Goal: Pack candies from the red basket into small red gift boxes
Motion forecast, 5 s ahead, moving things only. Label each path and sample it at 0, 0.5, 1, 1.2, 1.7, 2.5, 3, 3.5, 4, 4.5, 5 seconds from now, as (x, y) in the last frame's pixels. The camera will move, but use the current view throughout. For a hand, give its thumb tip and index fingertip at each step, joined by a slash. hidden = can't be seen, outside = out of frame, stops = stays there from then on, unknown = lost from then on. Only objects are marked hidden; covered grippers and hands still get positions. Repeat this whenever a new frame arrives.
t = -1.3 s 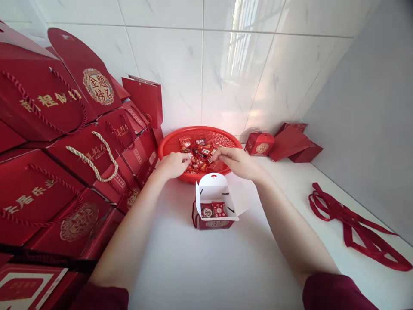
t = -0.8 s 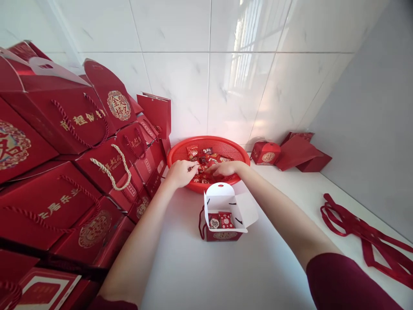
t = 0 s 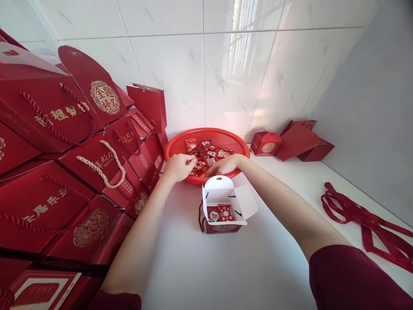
small red gift box with gold emblem: (221, 214) (221, 214) (221, 214) (221, 214) (221, 214) (221, 214) (221, 214) (220, 217) (225, 209) (228, 206) (226, 210)
small red candy with gold lettering: hidden hidden hidden hidden hidden hidden (219, 174) (216, 196) (222, 201) (222, 201) hidden
red and white snack packet: hidden (211, 163) (209, 168) (207, 160) hidden hidden hidden (193, 158) stops
left hand: (197, 159)/(195, 167) (197, 160)/(195, 167) (197, 160)/(195, 167) (197, 160)/(195, 167) (197, 160)/(195, 166) (197, 160)/(195, 166) (199, 161)/(197, 165) (210, 198)/(211, 200) (200, 185)/(213, 188) (217, 196)/(216, 182) (215, 197)/(219, 185)
right hand: (217, 181)/(205, 184) (213, 174)/(208, 175) (210, 170)/(211, 170) (208, 158)/(211, 159) (205, 177)/(199, 178) (210, 178)/(195, 176) (224, 171)/(216, 162) (223, 197)/(218, 205) (240, 193)/(237, 203) (250, 195)/(244, 176) (236, 202)/(237, 191)

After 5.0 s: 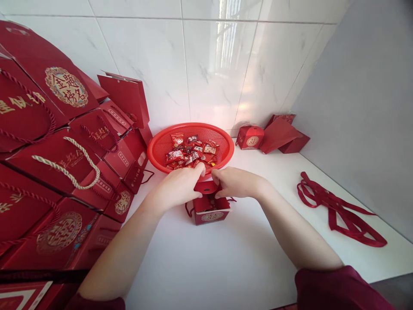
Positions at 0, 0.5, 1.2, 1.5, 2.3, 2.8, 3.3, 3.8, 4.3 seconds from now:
small red gift box with gold emblem: (211, 205) (208, 206) (208, 208) (212, 209) (178, 211) (151, 106) (171, 142) (168, 140) (159, 138)
red plastic basket of candies: (190, 149) (190, 149) (190, 149) (190, 149) (191, 149) (210, 192) stops
left hand: (197, 193)/(202, 181) (207, 195)/(196, 195) (214, 213)/(201, 196) (212, 219)/(210, 195) (168, 213)/(168, 184) (155, 115)/(113, 68) (170, 143)/(177, 136) (174, 144)/(174, 135) (171, 141)/(167, 136)
right hand: (218, 197)/(220, 186) (220, 222)/(231, 209) (215, 200)/(224, 202) (214, 198)/(221, 200) (201, 182)/(205, 182) (237, 230)/(228, 220) (242, 202)/(233, 197) (237, 197)/(230, 193) (235, 187)/(228, 181)

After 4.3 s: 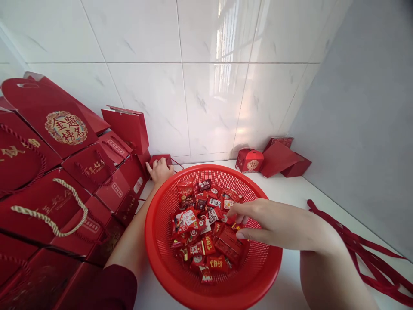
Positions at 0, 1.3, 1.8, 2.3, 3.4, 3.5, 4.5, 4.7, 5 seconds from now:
red plastic basket of candies: (214, 234) (216, 234) (215, 234) (209, 228) (205, 190) (198, 185) (207, 190) stops
small red gift box with cord handle: (250, 161) (250, 161) (250, 161) (250, 161) (277, 151) (250, 190) (238, 273) (240, 272) (224, 273)
left hand: (172, 166)/(169, 161) (159, 147)/(149, 139) (161, 156)/(153, 147) (178, 186)/(182, 173) (165, 179)/(168, 165) (167, 177)/(170, 164) (211, 267)/(190, 276) (218, 258)/(202, 272) (204, 262)/(194, 285)
right hand: (240, 234)/(231, 222) (242, 228)/(229, 212) (242, 228)/(232, 214) (255, 174)/(252, 174) (320, 152)/(321, 147) (323, 191)/(324, 191) (246, 245)/(246, 241) (250, 251)/(250, 247) (253, 274)/(248, 272)

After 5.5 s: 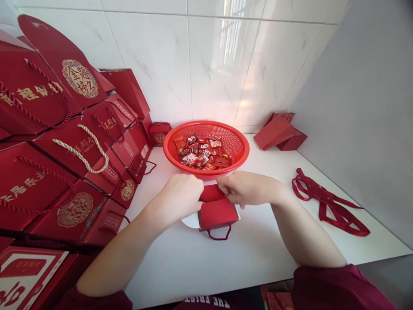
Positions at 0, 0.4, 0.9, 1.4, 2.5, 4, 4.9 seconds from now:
small red gift box with cord handle: (216, 209) (221, 201) (213, 208) (204, 211) (202, 202) (195, 204) (197, 203)
left hand: (195, 199)/(191, 204) (195, 175)/(183, 188) (211, 175)/(212, 172) (199, 187)/(190, 198) (191, 192)/(182, 193) (190, 185)/(187, 191) (189, 184)/(188, 189)
right hand: (237, 197)/(234, 194) (244, 189)/(232, 169) (237, 186)/(221, 144) (221, 186)/(203, 179) (226, 227)/(218, 224) (202, 181)/(205, 184) (205, 165)/(202, 165)

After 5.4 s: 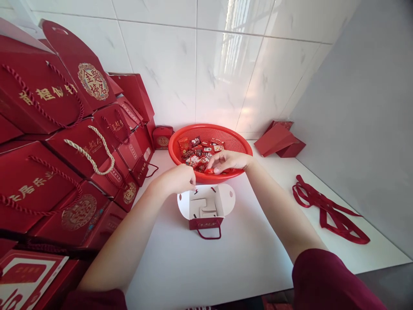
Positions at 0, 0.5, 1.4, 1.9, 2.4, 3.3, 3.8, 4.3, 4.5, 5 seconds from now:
small red candy with yellow lettering: (210, 171) (205, 192) (195, 224) stops
left hand: (195, 190)/(190, 195) (196, 191)/(192, 193) (203, 183)/(202, 182) (205, 199)/(204, 188) (206, 204)/(207, 187) (199, 205)/(199, 189) (197, 196)/(197, 188) (198, 197)/(198, 185) stops
right hand: (215, 173)/(208, 170) (210, 183)/(203, 188) (220, 175)/(223, 178) (214, 172)/(208, 163) (204, 180)/(194, 179) (209, 176)/(199, 171) (212, 168)/(203, 167) (207, 162)/(195, 158) (201, 176)/(186, 169) (215, 155)/(212, 150)

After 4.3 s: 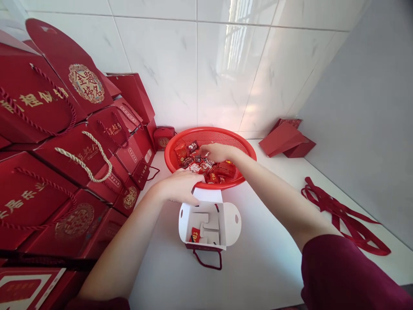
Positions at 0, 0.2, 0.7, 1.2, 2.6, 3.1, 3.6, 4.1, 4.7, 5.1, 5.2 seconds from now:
red and white snack packet: hidden hidden hidden hidden (215, 195) (206, 230) stops
red snack packet with flower pattern: hidden hidden hidden hidden hidden hidden hidden (204, 159) (217, 163) stops
left hand: (200, 203)/(201, 190) (200, 204)/(201, 192) (199, 204)/(202, 190) (200, 204)/(201, 191) (203, 204)/(204, 193) (203, 206)/(206, 190) (204, 205)/(201, 192) (201, 168)/(198, 161) (211, 167)/(209, 175) (213, 174)/(211, 179) (214, 172)/(211, 179)
right hand: (210, 164)/(198, 160) (204, 179)/(188, 172) (219, 157)/(216, 152) (213, 175)/(206, 163) (219, 188)/(214, 188) (221, 162)/(218, 165) (214, 185)/(209, 180) (212, 168)/(219, 166) (227, 180)/(226, 185) (221, 180)/(225, 196) (221, 179)/(227, 196)

